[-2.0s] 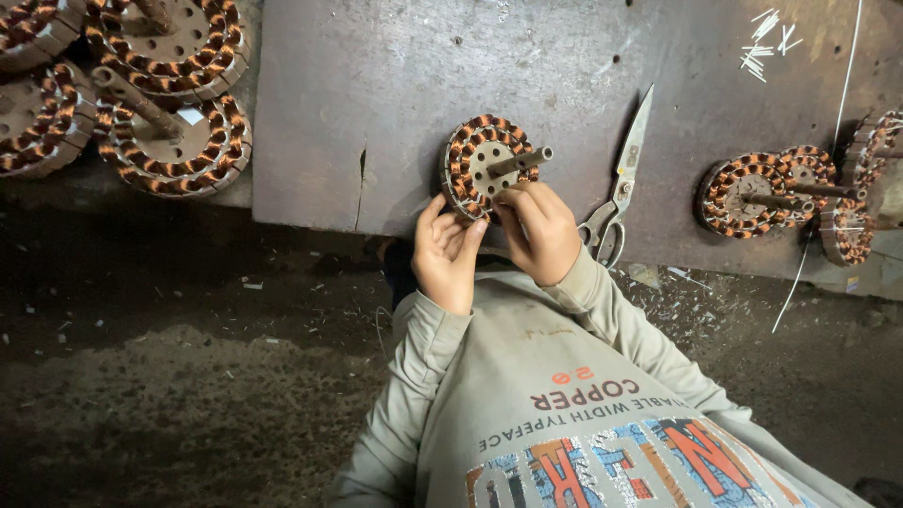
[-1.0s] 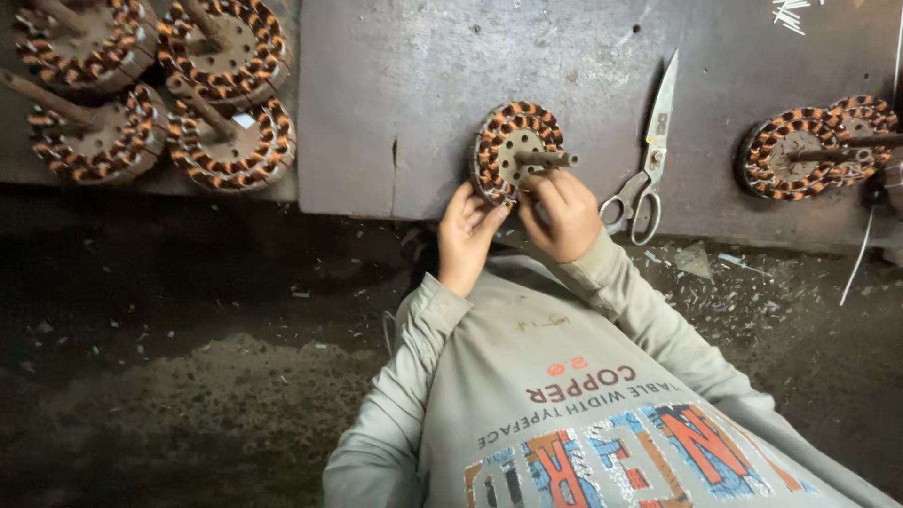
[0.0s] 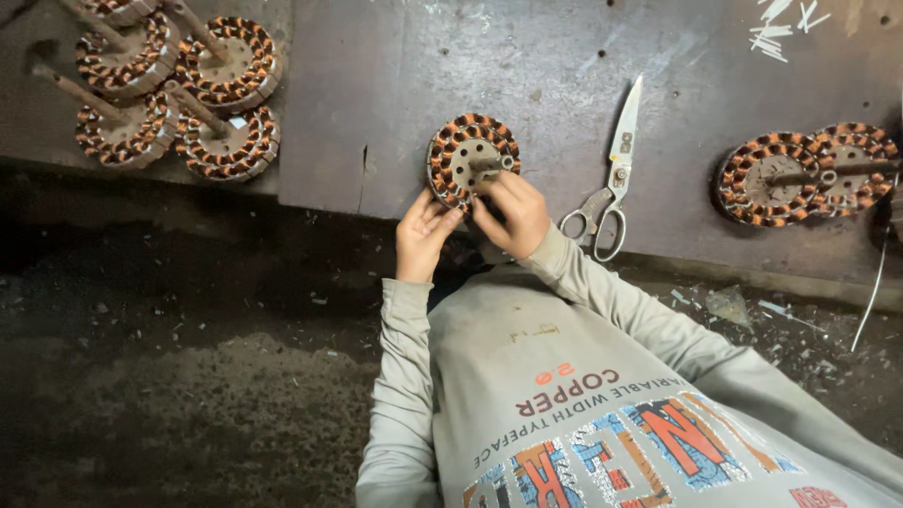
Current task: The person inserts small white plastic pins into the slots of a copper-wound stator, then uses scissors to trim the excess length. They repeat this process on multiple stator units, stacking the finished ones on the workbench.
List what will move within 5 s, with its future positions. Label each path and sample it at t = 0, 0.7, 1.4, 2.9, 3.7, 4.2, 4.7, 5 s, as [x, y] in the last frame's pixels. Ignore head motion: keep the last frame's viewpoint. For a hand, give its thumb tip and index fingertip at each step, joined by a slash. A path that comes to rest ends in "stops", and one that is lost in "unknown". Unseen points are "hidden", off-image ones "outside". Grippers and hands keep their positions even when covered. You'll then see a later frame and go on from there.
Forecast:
copper-wound stator with shaft: [473, 162] [468, 161] [462, 162] [461, 158] [466, 158] [456, 160] [464, 152] [439, 134]
left hand: [456, 213]/[439, 177] [449, 206]/[438, 178] [446, 209]/[437, 195] [460, 209]/[465, 201] [481, 224]/[470, 213] [459, 218]/[462, 208] [468, 211]/[460, 206] [445, 188]/[447, 180]
right hand: [476, 200]/[477, 186] [473, 195]/[474, 180] [484, 181]/[488, 183] [491, 201]/[495, 206] [474, 197]/[475, 201] [474, 220]/[474, 232] [472, 185]/[477, 191] [459, 182]/[456, 195]

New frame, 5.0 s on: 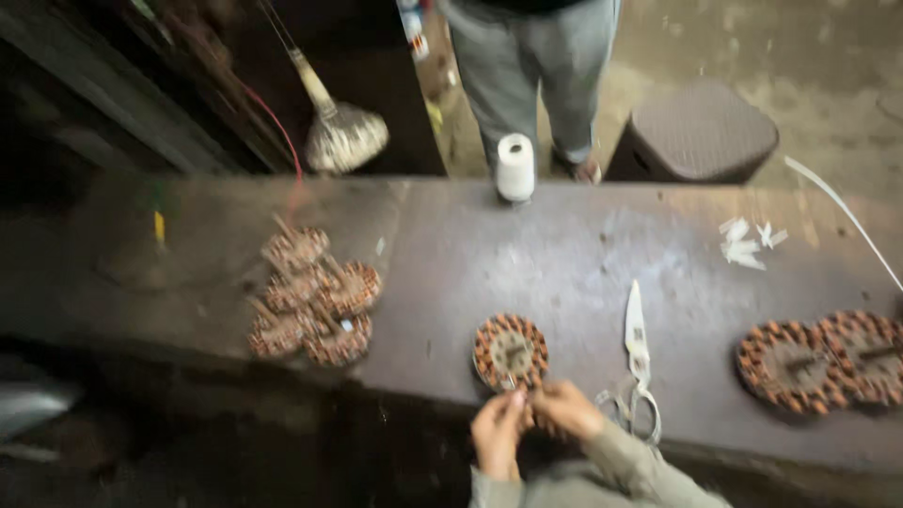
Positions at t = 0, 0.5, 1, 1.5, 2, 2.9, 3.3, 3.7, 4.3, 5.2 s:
copper-wound stator with shaft: [511, 353] [512, 355] [519, 338] [515, 330] [517, 331] [494, 329] [494, 329] [494, 329] [515, 328] [523, 316]
left hand: [518, 399]/[520, 394] [530, 398]/[524, 392] [528, 376]/[532, 372] [533, 375]/[527, 370] [528, 362]/[534, 359] [523, 358]/[529, 358] [518, 368]/[522, 368] [519, 373]/[520, 374] [528, 386]/[527, 382] [520, 354]/[521, 341]
right hand: [530, 395]/[529, 408] [526, 386]/[526, 388] [541, 369]/[540, 380] [539, 348]/[536, 350] [563, 343]/[562, 339] unknown

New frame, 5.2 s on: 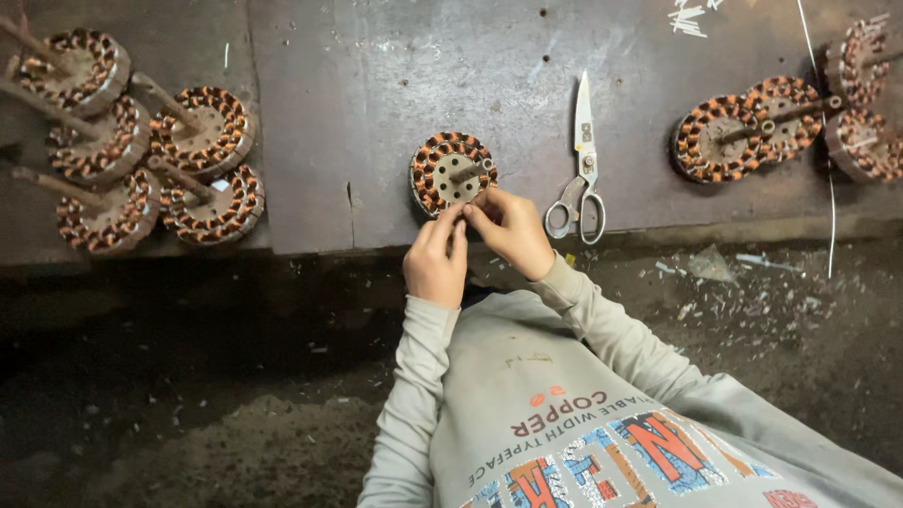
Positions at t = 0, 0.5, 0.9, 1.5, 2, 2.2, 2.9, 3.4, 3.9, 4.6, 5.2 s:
left hand: [459, 226]/[458, 209] [466, 214]/[470, 209] [462, 211]/[470, 204] [460, 213]/[469, 203] [463, 223]/[457, 212] [438, 230]/[426, 219] [443, 232]/[444, 222] [438, 229]/[441, 222] [443, 226]/[445, 214] [422, 221]/[407, 211] [425, 214]/[406, 210]
right hand: [468, 213]/[476, 213] [480, 202]/[485, 198] [473, 212]/[478, 211] [472, 212]/[477, 215] [483, 211]/[487, 213] [486, 225]/[489, 220] [463, 225]/[464, 214] [456, 226]/[457, 216] [460, 231]/[457, 218] [623, 164]/[624, 158] [685, 43]/[687, 44]

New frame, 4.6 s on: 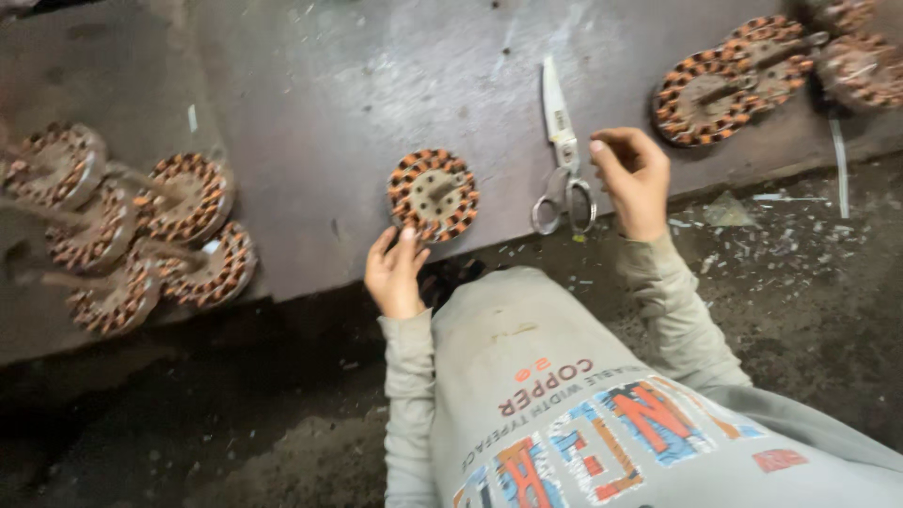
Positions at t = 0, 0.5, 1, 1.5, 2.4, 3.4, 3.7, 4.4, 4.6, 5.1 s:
copper-wound stator with shaft: [433, 195] [429, 194] [449, 181] [445, 174] [460, 189] stops
left hand: [406, 237]/[392, 228] [406, 230]/[389, 228] [430, 221]/[424, 214] [423, 227]/[403, 216] [486, 197]/[482, 186] stops
right hand: [591, 147]/[592, 140] [646, 1]/[649, 1] unknown

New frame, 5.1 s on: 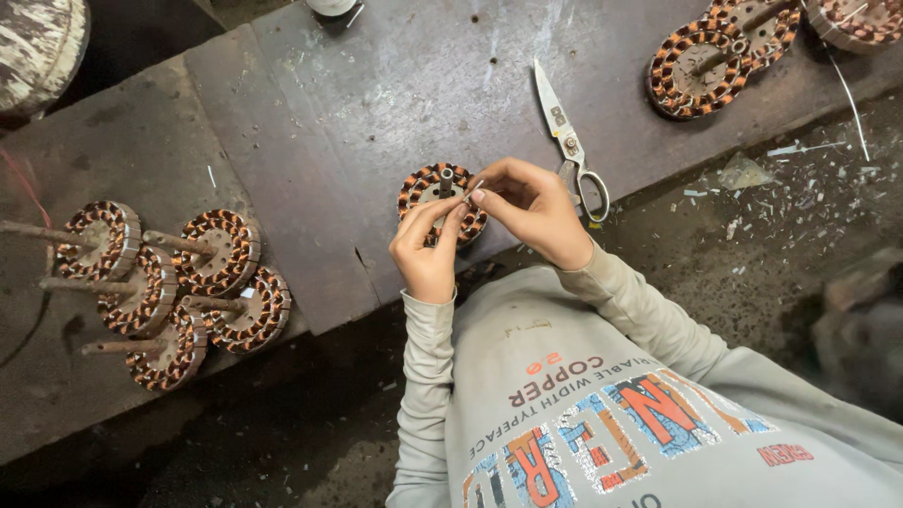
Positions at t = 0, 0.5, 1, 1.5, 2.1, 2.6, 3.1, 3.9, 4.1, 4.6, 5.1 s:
copper-wound stator with shaft: [442, 205] [441, 206] [423, 214] [410, 216] [412, 218] [406, 221] [407, 220] [406, 220] [404, 217] [399, 196] [402, 222]
small white plastic pin: [476, 188] [466, 193] [431, 208] [413, 217] hidden hidden hidden hidden hidden hidden hidden
left hand: [460, 208]/[455, 198] [460, 216]/[446, 195] [430, 233]/[421, 228] [416, 237]/[406, 229] [411, 241]/[396, 226] [396, 234]/[392, 230] [397, 232]/[393, 234] [407, 266]/[393, 256] [408, 259]/[391, 252] [405, 231]/[383, 223] [401, 247]/[376, 239]
right hand: [480, 196]/[476, 187] [468, 204]/[468, 195] [434, 218]/[435, 209] [418, 227]/[423, 217] [403, 226]/[402, 217] [409, 246]/[408, 233] [414, 247]/[404, 236] [397, 253]/[393, 244] [401, 255]/[398, 243] [401, 244]/[391, 235] [414, 282]/[387, 283]

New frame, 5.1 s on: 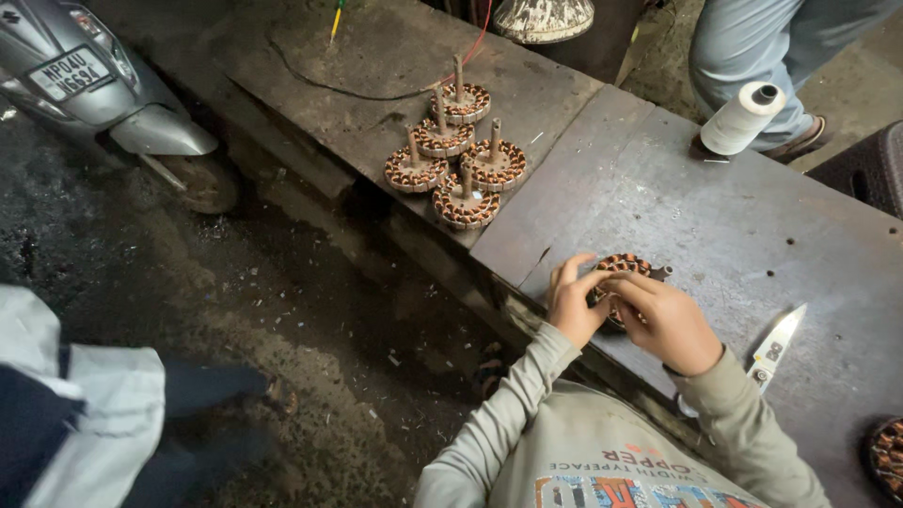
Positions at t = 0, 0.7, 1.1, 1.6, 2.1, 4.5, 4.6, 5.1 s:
copper-wound stator with shaft: [624, 289] [624, 285] [626, 286] [624, 280] [619, 285] [596, 310] [626, 322] [667, 377]
left hand: [610, 297]/[607, 275] [624, 296]/[620, 282] [619, 290]/[616, 279] [618, 291]/[614, 283] [619, 289]/[616, 283] [606, 309]/[603, 298] [618, 324]/[612, 313] [628, 383]/[621, 371]
right hand: [620, 311]/[610, 291] [639, 296]/[628, 280] [630, 276]/[638, 269] [635, 288]/[638, 283] [625, 291]/[628, 281] unknown

